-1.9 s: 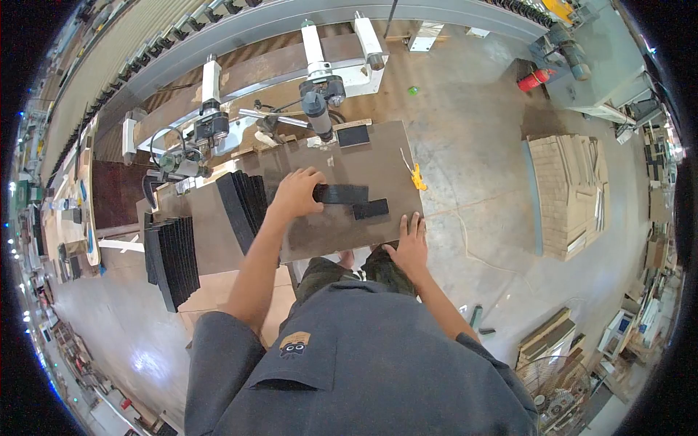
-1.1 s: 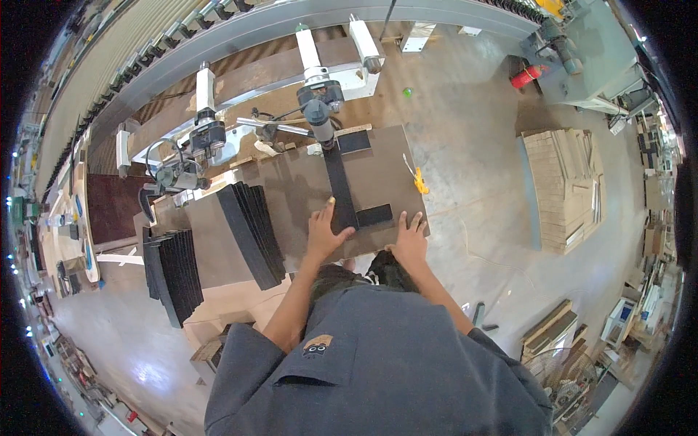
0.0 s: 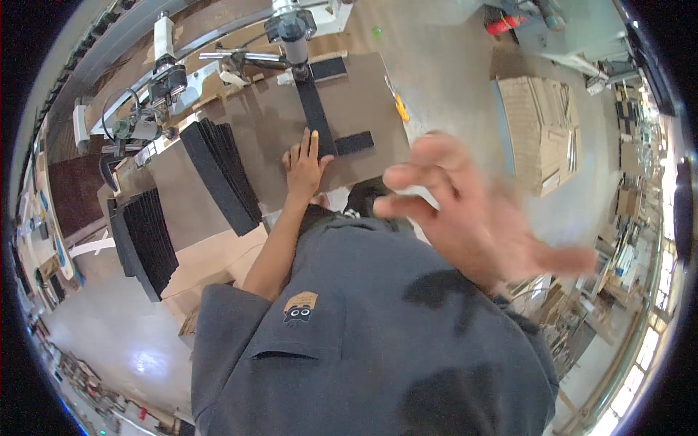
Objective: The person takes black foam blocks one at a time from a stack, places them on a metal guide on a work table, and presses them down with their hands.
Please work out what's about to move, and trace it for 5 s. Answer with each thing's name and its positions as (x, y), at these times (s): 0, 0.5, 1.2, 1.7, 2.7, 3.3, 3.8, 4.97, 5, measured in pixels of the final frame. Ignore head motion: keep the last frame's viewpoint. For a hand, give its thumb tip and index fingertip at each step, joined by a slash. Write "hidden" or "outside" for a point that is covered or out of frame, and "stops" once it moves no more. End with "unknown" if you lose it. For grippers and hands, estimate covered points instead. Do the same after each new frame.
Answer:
long black foam strip: (314, 112) (309, 117) (312, 115) (311, 113) (305, 134) (211, 186) stops
left hand: (333, 160)/(317, 135) (326, 156)/(306, 133) (330, 153)/(309, 130) (328, 140)/(302, 120) (318, 164)/(299, 141) (239, 194)/(211, 181) (116, 253)/(107, 257) (147, 246)/(130, 240) (147, 246)/(132, 241)
right hand: (597, 256)/(493, 157) outside outside (357, 209)/(365, 195) (369, 168)/(398, 130) (377, 164)/(401, 125) (384, 161)/(408, 123) (395, 166)/(417, 123) (395, 165)/(417, 123)

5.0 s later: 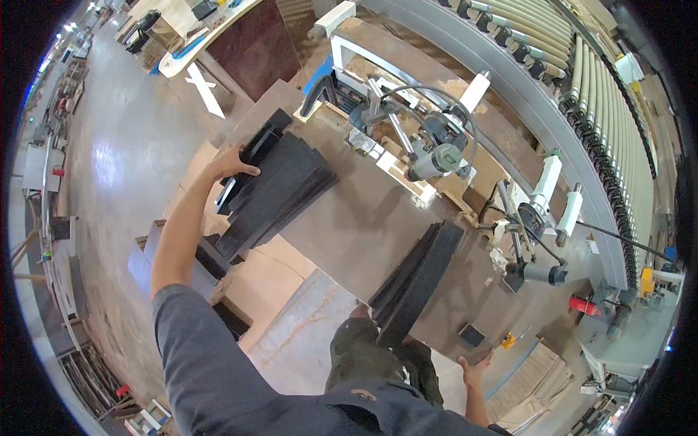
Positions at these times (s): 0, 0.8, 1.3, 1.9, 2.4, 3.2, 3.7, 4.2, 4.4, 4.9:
long black foam strip: (251, 159) (254, 152) (280, 209) (367, 234) (353, 250) (476, 287) (470, 290) (473, 290) stops
long black foam strip: (253, 161) (257, 155) (291, 223) (369, 242) (376, 262) stops
long black foam strip: (255, 163) (259, 156) (283, 217) (364, 241) hidden hidden hidden hidden hidden hidden
left hand: (258, 175)/(247, 145) (255, 161)/(248, 140) (274, 230)/(257, 187) (368, 244)/(361, 220) (378, 252)/(349, 209) (480, 295)/(483, 270) (445, 323)/(459, 296) (448, 324)/(460, 305) stops
right hand: (458, 359)/(493, 348) (456, 359)/(493, 349) (452, 352)/(490, 346) (448, 346)/(487, 342) stops

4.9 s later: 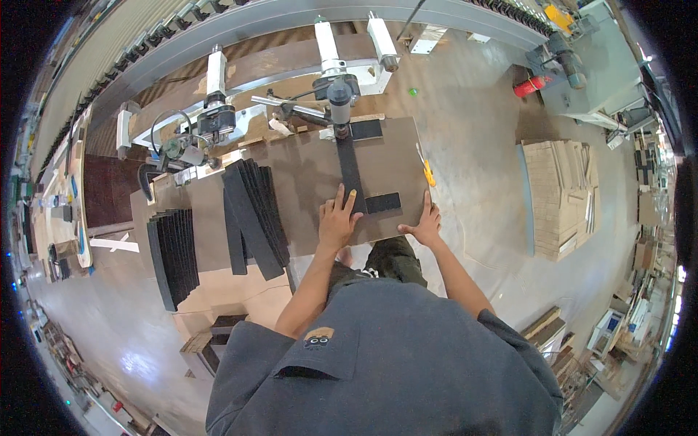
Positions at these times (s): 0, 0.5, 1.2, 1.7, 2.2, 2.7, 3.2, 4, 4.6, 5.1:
long black foam strip: (350, 173) (350, 171) (350, 175) (348, 170) (348, 174) (346, 175) (346, 174) (323, 186) (328, 177) (342, 175)
left hand: (363, 214)/(353, 192) (362, 212)/(354, 190) (361, 217)/(354, 195) (358, 214)/(351, 193) (355, 214)/(349, 192) (354, 213)/(348, 191) (354, 213)/(348, 191) (318, 193)/(332, 183) (336, 174)/(317, 170) (349, 217)/(335, 193)

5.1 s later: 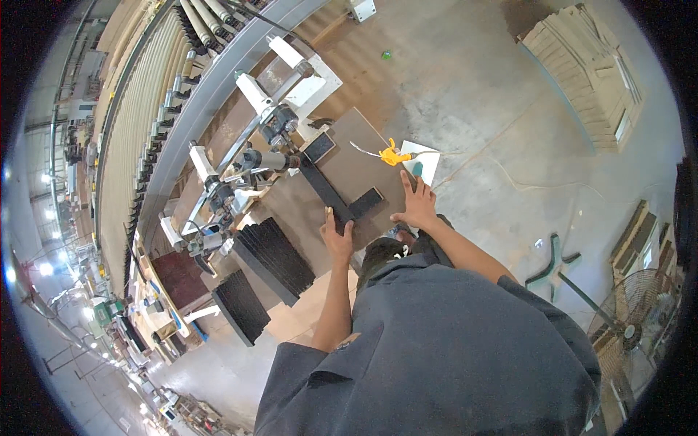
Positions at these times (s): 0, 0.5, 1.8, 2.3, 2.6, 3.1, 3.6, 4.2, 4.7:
long black foam strip: (326, 192) (330, 189) (327, 182) (327, 190) (331, 192) (313, 210) (297, 237) stops
long black foam strip: (266, 279) (266, 279) (266, 279) (266, 279) (266, 279) (266, 279) (266, 279) (250, 276) (323, 186)
left hand: (351, 222)/(329, 209) (357, 219)/(341, 207) (354, 206)/(339, 193) (355, 211)/(334, 200) (347, 198)/(326, 188) (335, 225)/(318, 213) (279, 288)/(273, 288) (271, 290)/(249, 289) (338, 195)/(313, 195)
right hand: (394, 219)/(405, 170) (401, 216)/(413, 167) (396, 205)/(406, 153) (398, 215)/(410, 163) (401, 217)/(411, 166) (400, 215)/(411, 163) (410, 208)/(420, 156) (404, 211)/(416, 160) (398, 216)/(409, 164)

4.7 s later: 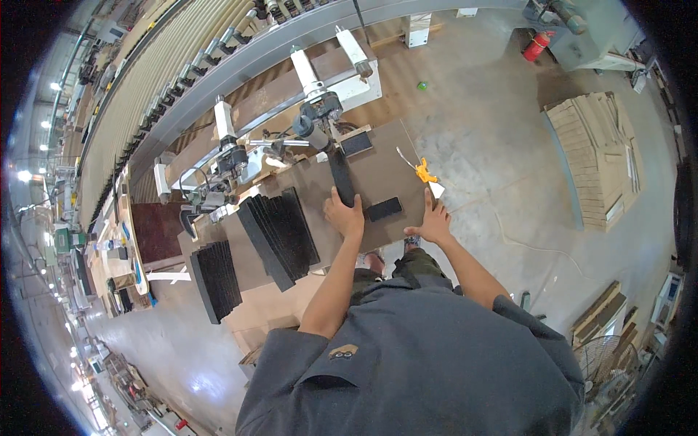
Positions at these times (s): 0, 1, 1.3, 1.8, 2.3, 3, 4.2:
left hand: (356, 195)/(332, 188) (361, 194)/(355, 185) (361, 192)/(355, 184) (351, 187)/(348, 179) (353, 187)/(349, 180) (353, 195)/(351, 180) (347, 190)/(327, 188)

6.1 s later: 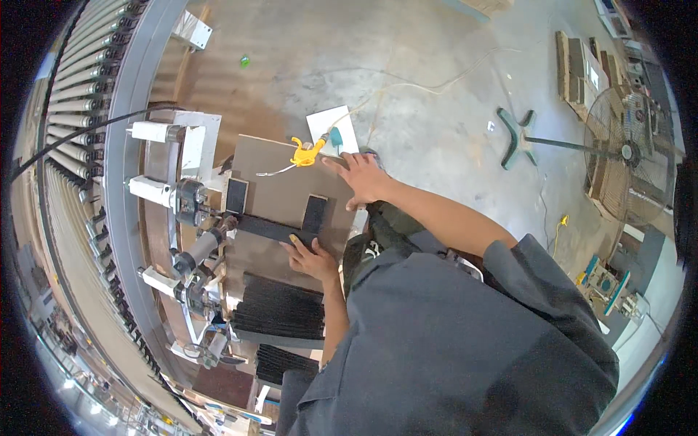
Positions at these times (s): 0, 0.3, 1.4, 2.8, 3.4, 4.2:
long black foam strip: (275, 231) (273, 228) (276, 225) (268, 230) (273, 274) (277, 291)
left hand: (313, 238)/(291, 236) (314, 236)/(292, 233) (317, 233)/(296, 230) (293, 231)/(265, 238) (307, 275)/(279, 278) (298, 280)/(278, 282)
right hand: (353, 210)/(326, 160) (351, 207)/(326, 156) (354, 201)/(329, 150) (354, 201)/(327, 151) (359, 193)/(332, 142) (355, 196)/(330, 144)

